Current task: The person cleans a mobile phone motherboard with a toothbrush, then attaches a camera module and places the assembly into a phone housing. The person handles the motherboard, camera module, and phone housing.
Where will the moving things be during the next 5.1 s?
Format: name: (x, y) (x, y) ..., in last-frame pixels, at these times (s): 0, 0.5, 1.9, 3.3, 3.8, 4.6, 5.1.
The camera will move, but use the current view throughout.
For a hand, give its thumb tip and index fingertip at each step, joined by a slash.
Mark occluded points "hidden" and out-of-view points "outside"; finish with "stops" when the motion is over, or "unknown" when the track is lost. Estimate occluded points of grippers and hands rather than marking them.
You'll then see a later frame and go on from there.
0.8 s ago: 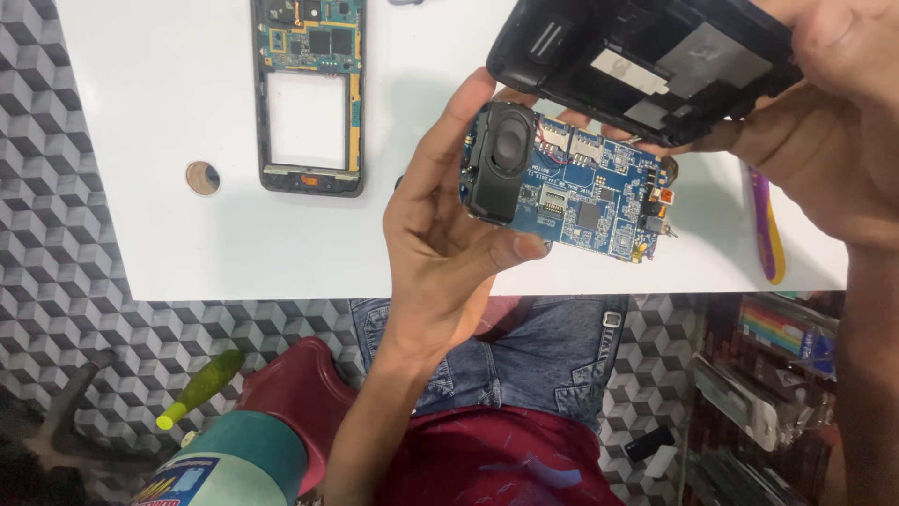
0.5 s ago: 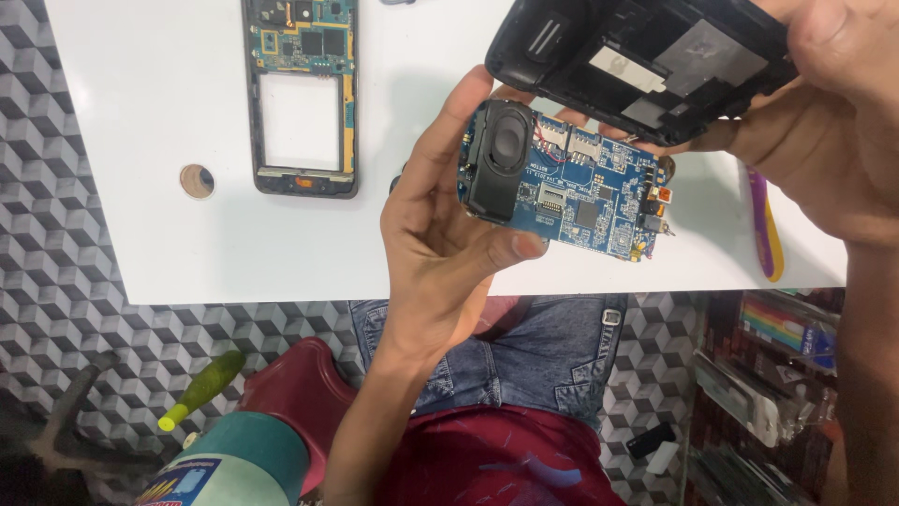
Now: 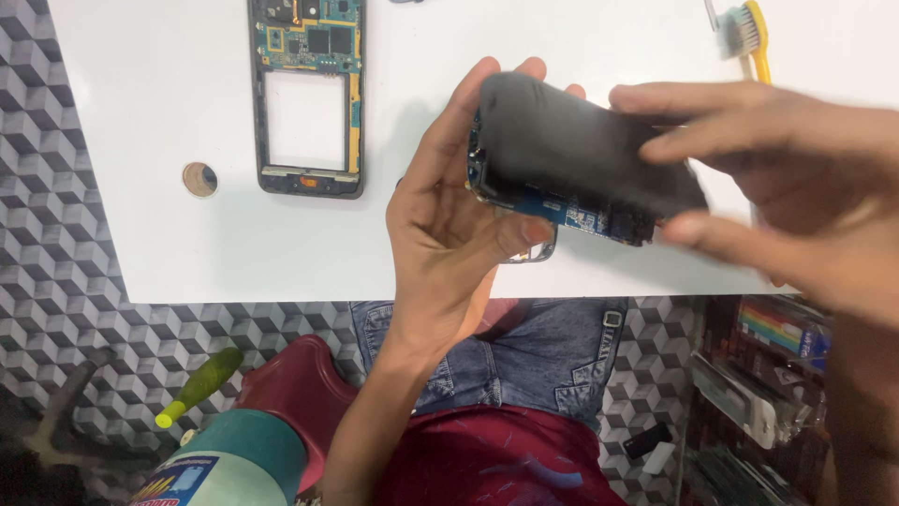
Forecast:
blue phone motherboard: (562, 208) hidden (601, 198) (612, 204) (608, 199) (582, 200) (578, 210)
black phone back housing: (583, 152) (577, 175) (600, 184) (609, 196) (602, 196) (575, 193) (568, 198)
left hand: (550, 229)/(489, 81) (553, 238)/(492, 86) (539, 190)/(529, 136) (564, 233)/(558, 153) (541, 208)/(548, 131) (570, 212)/(570, 132) (573, 209)/(579, 161)
right hand: (647, 226)/(626, 159) (626, 283)/(602, 206) (649, 211)/(608, 157) (687, 175)/(650, 133) (741, 172)/(659, 112) (665, 201)/(642, 117) (654, 164)/(639, 115)

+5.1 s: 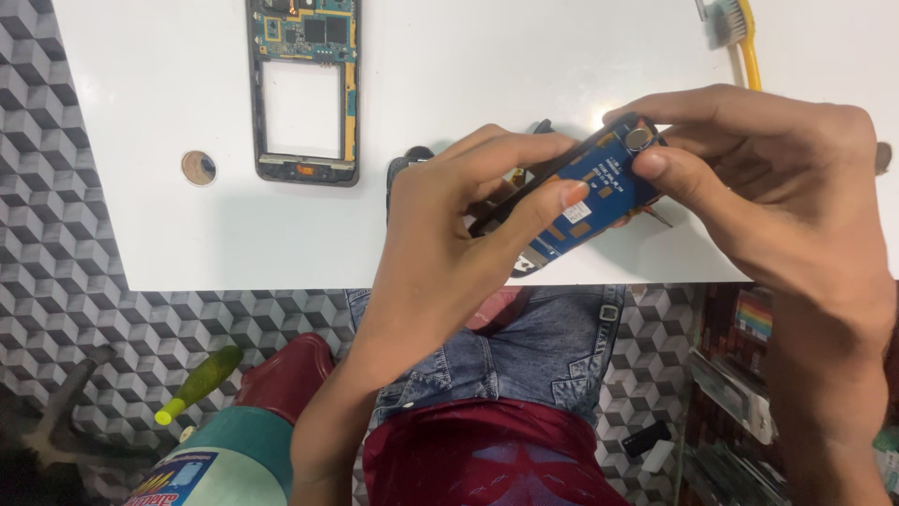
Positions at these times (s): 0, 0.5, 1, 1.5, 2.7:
blue phone motherboard: (579, 201) (575, 171) (569, 172) (565, 185) (577, 199)
black phone back housing: (569, 190) (576, 171) (570, 172) (567, 185) (580, 190)
left hand: (574, 200)/(580, 153) (539, 173)/(532, 139) (631, 253)/(523, 65) (602, 243)/(530, 91) (616, 221)/(530, 149)
right hand: (653, 156)/(639, 109) (649, 186)/(660, 158) (644, 159)/(653, 151) (648, 171)/(653, 155) (679, 174)/(748, 159)

